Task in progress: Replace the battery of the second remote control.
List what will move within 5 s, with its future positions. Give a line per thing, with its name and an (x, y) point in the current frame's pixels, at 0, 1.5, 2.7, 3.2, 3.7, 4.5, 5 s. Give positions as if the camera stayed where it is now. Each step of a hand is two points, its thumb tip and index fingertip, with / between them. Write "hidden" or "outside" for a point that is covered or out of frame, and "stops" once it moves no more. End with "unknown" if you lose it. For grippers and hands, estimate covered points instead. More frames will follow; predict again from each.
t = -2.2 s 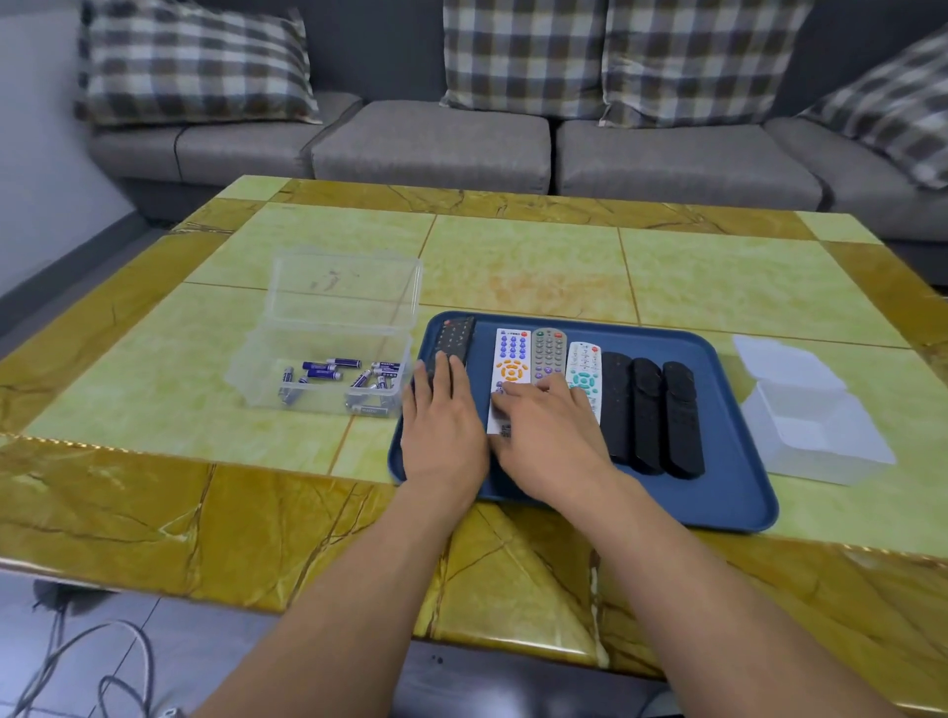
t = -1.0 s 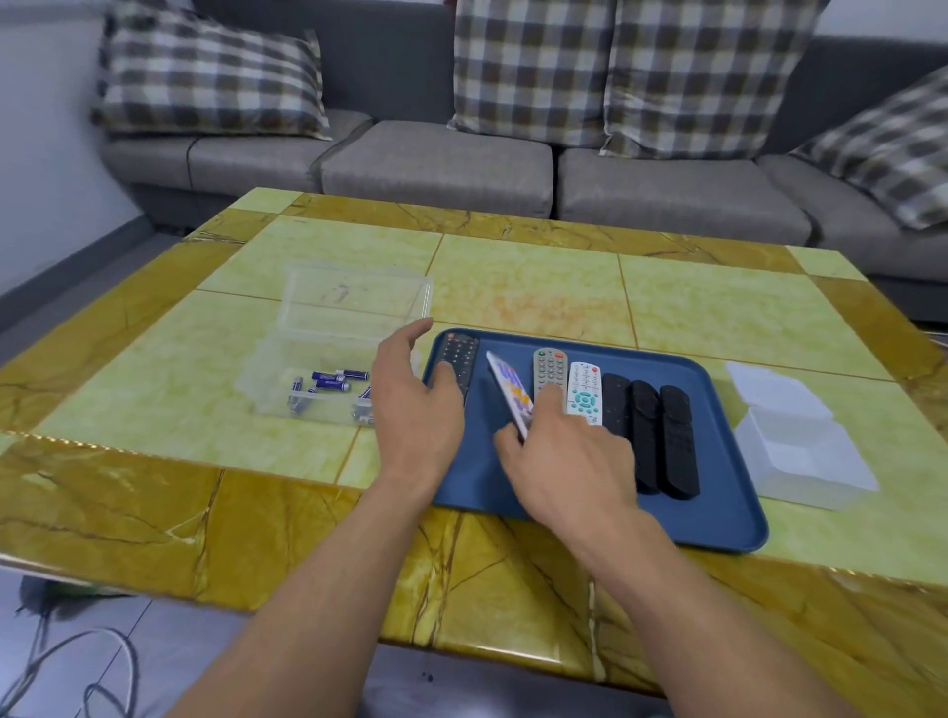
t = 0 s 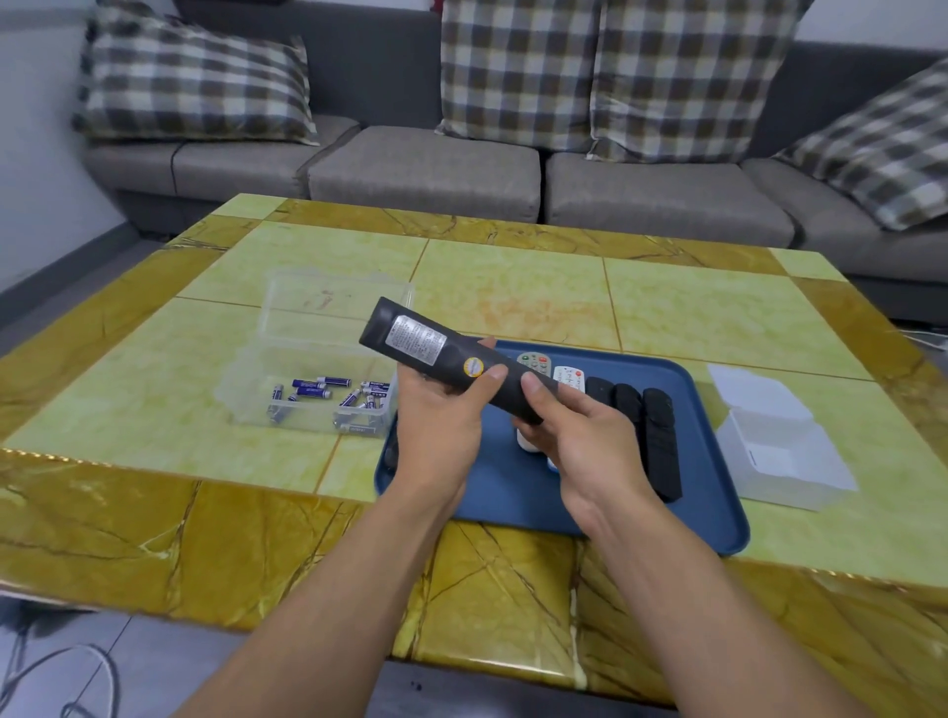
white remote with orange and blue buttons and black back: (462, 361) (488, 366) (498, 380) (487, 376) (496, 402) (470, 391) (536, 394)
plain black battery cover: (521, 395) (520, 499) stops
black and gold battery: hidden (498, 425) (506, 420) hidden hidden (586, 398) hidden
black and gold battery: hidden (486, 425) (496, 420) (484, 432) (483, 461) (577, 395) hidden
left hand: (497, 376)/(455, 346) (462, 352)/(479, 343) (480, 367)/(494, 352) (481, 357)/(503, 372) (494, 386)/(515, 401) (461, 370)/(487, 388) (523, 378)/(543, 384)
right hand: (524, 377)/(524, 377) (497, 429)/(493, 397) (488, 427)/(500, 402) (516, 424)/(499, 433) (483, 474)/(477, 468) (586, 370)/(578, 386) (787, 422)/(753, 413)

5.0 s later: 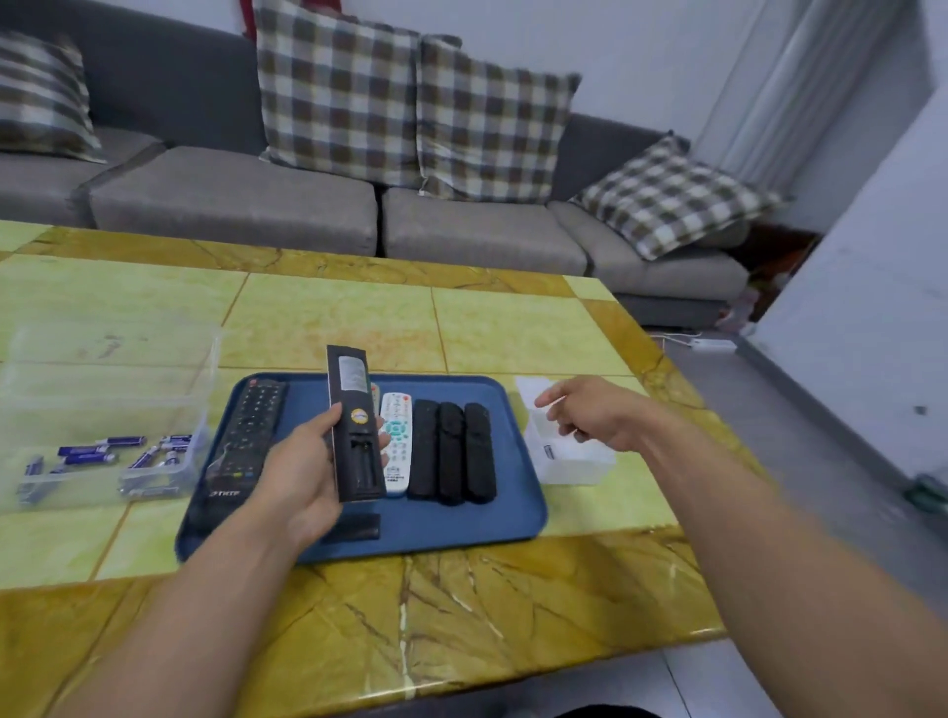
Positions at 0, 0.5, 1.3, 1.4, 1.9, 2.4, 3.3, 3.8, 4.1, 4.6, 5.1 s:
white remote with orange and blue buttons and black back: (354, 422) (334, 417) (311, 448) (313, 441) (300, 473) (274, 496) (274, 496) (274, 496) (274, 496) (314, 469) (290, 420)
blue and silver battery: hidden hidden hidden hidden hidden hidden hidden (135, 416) (320, 372) (391, 429) (330, 433)
blue and silver battery: hidden hidden hidden hidden hidden hidden hidden hidden (329, 377) (396, 435) (403, 421)
left hand: (341, 408)/(365, 411) (335, 403)/(354, 405) (304, 428)/(298, 418) (294, 422)/(287, 406) (148, 413)/(160, 397) (27, 477)/(25, 444) outside/(6, 457) outside/(12, 449) (298, 466)/(271, 437) (336, 500)/(285, 474) (323, 441)/(317, 400)
right hand: (565, 416)/(543, 413) (561, 454)/(564, 451) (297, 488)/(331, 458) (301, 482)/(332, 452) (297, 487)/(314, 474) (184, 409)/(160, 403) (164, 430)/(152, 420) (123, 406)/(116, 402) (329, 376)/(328, 365) (394, 418)/(385, 415) (333, 413)/(349, 403)

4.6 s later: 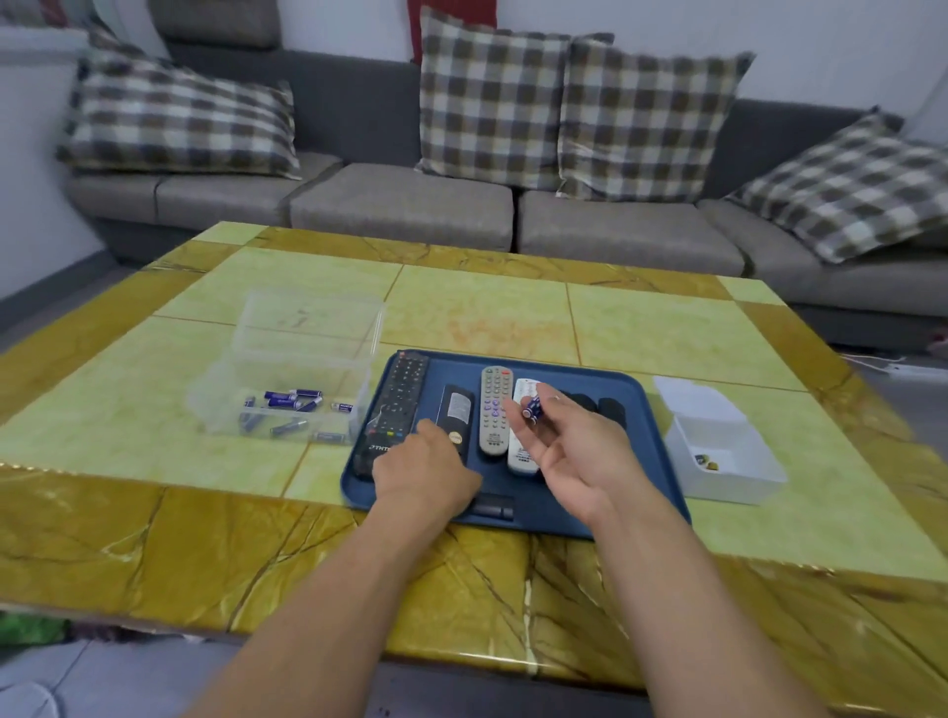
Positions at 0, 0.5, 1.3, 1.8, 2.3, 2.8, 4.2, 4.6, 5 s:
white remote with orange and blue buttons and black back: (453, 437) (445, 382) (418, 388) (403, 402) (408, 397) (404, 395) (384, 401) (444, 414) (451, 417)
plain black battery cover: (493, 508) (493, 508) (493, 508) (493, 508) (493, 508) (493, 508) (485, 443) (488, 444) (456, 467)
blue and silver battery: (530, 407) (480, 397) (416, 442) (419, 448) (422, 444) (422, 430) (400, 444) (439, 463) hidden
blue and silver battery: (535, 413) (549, 395) (464, 429) (507, 407) (457, 403) (428, 425) (409, 442) (449, 463) hidden
left hand: (469, 471)/(427, 440) (469, 407)/(465, 370) (393, 391)/(438, 389) (382, 407)/(408, 382) (409, 404)/(425, 374) (403, 398)/(422, 374) (384, 395)/(399, 390) (439, 409)/(466, 416) (447, 410)/(470, 421)
right hand: (534, 396)/(525, 392) (484, 378)/(499, 372) (408, 423)/(407, 401) (452, 399)/(455, 378) (442, 411)/(452, 400) (437, 448)/(429, 428) (472, 444)/(477, 444) (464, 452)/(467, 453) (447, 483)/(459, 441)

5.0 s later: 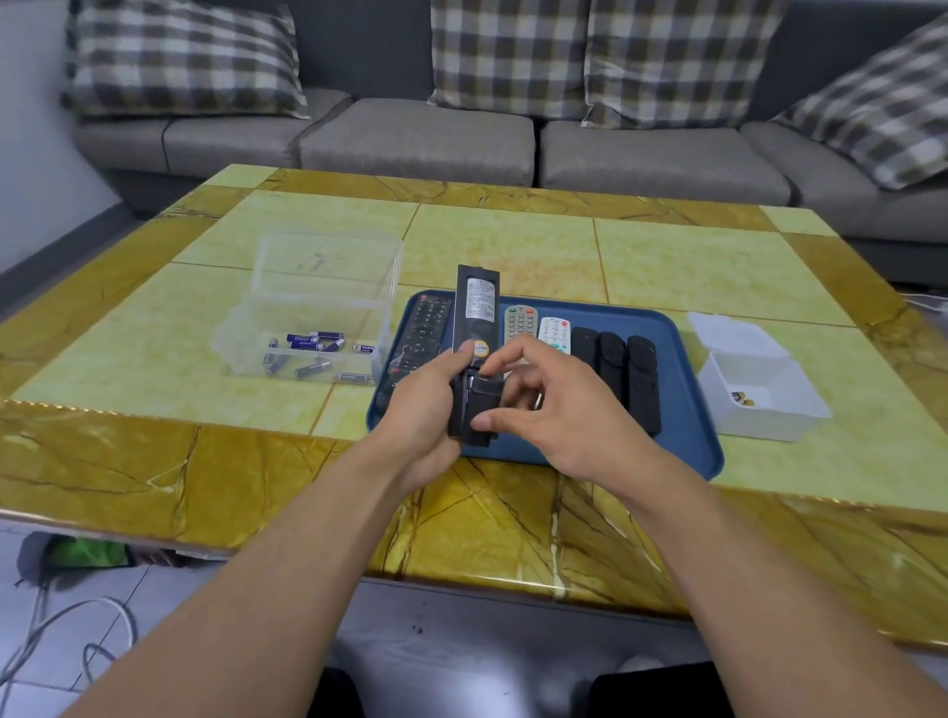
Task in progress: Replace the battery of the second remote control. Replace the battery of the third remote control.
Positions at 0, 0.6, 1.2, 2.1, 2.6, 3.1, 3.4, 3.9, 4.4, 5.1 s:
white remote with orange and blue buttons and black back: (476, 352) (480, 358) (486, 364) (467, 328) (485, 324) (468, 320) (467, 320) (423, 333) (442, 353) (445, 323)
gray remote with rounded black back: (520, 326) (520, 326) (520, 326) (520, 326) (520, 326) (520, 326) (520, 326) (520, 326) (520, 326) (495, 314)
plain black battery cover: (481, 403) (485, 396) (489, 398) (509, 397) (503, 383) (486, 385) (486, 375) hidden hidden hidden
left hand: (471, 346)/(494, 358) (474, 349)/(499, 355) (470, 351)/(505, 357) (464, 332)/(487, 321) (456, 324)/(507, 323) (455, 320)/(488, 315) (459, 328)/(488, 319) (447, 345)/(454, 337) (415, 378)/(420, 343) (453, 412)/(444, 347)
right hand: (472, 417)/(484, 376) (485, 389)/(486, 353) (484, 394)/(489, 357) (502, 388)/(528, 402) (490, 374)/(485, 392) (480, 378)/(480, 388) (483, 365)/(488, 383) (449, 379)/(487, 354) (454, 390)/(447, 371) (465, 347)/(481, 340)

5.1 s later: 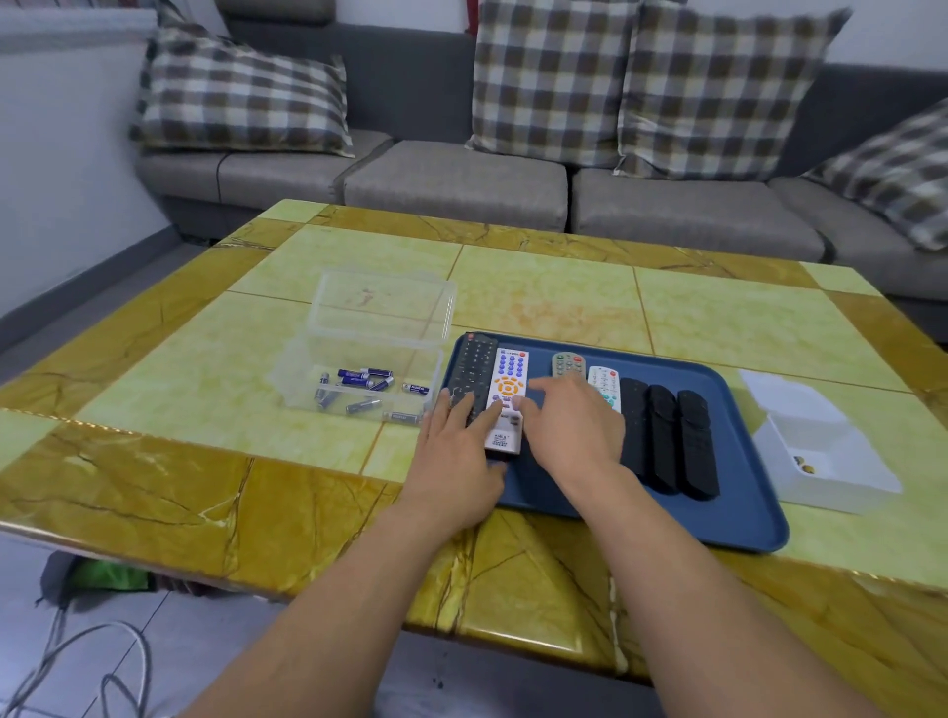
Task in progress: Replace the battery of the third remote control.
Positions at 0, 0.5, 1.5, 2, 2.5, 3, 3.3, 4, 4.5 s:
gray remote with rounded black back: (569, 369) (564, 410) (573, 368) (575, 389) (556, 398) (526, 401) (542, 392) (571, 411) (572, 412)
black battery cover with white label: hidden hidden (576, 389) (546, 423) (540, 430) (598, 479) (612, 489) stops
blue and silver battery: hidden hidden hidden hidden hidden (524, 420) (538, 411) (567, 430) (617, 405)
blue and silver battery: hidden hidden hidden hidden hidden (515, 419) (526, 409) (553, 428) (564, 433)
left hand: (504, 459)/(496, 391) (516, 457)/(507, 396) (546, 378)/(569, 361) (546, 380)/(573, 377) (530, 390)/(557, 392) (508, 386)/(528, 389) (519, 378)/(539, 383) (543, 401)/(576, 403) (545, 397)/(580, 405)
right hand: (519, 393)/(533, 385) (546, 438)/(573, 401) (593, 391)/(577, 386) (572, 403)/(567, 378) (560, 434)/(577, 431) (603, 489)/(606, 474) (637, 476)/(624, 457) (561, 434)/(555, 401) (612, 397)/(608, 380)

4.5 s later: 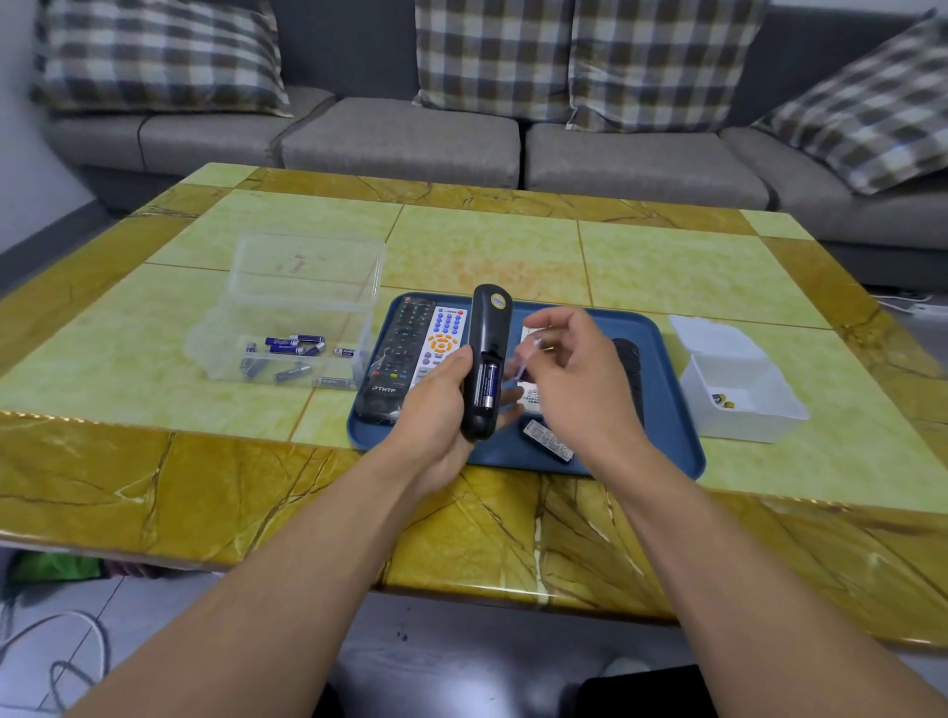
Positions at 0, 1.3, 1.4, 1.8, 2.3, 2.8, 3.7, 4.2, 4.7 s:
gray remote with rounded black back: (484, 361) (458, 374) (457, 379) (437, 382) (438, 373) (428, 385) stops
blue and silver battery: (532, 352) hidden hidden (533, 378) (530, 384) (514, 382) (749, 356) (719, 391) (718, 393)
blue and silver battery: (487, 385) (454, 383) (454, 391) (511, 364) (518, 370) (500, 378) (739, 353) (712, 391) (716, 395)
left hand: (465, 351)/(503, 357) (448, 357)/(475, 362) (445, 361)/(473, 368) (446, 356)/(453, 373) (444, 357)/(424, 349) (421, 386)/(401, 348) (581, 359)/(585, 339) (585, 349)/(594, 333) (587, 352)/(596, 336)
right hand: (528, 345)/(522, 328) (467, 406)/(439, 399) (466, 402)/(442, 396) (513, 341)/(512, 353) (513, 378)/(496, 357) (501, 393)/(497, 381) (749, 364)/(733, 360) (721, 397)/(701, 390) (749, 391)/(734, 380)

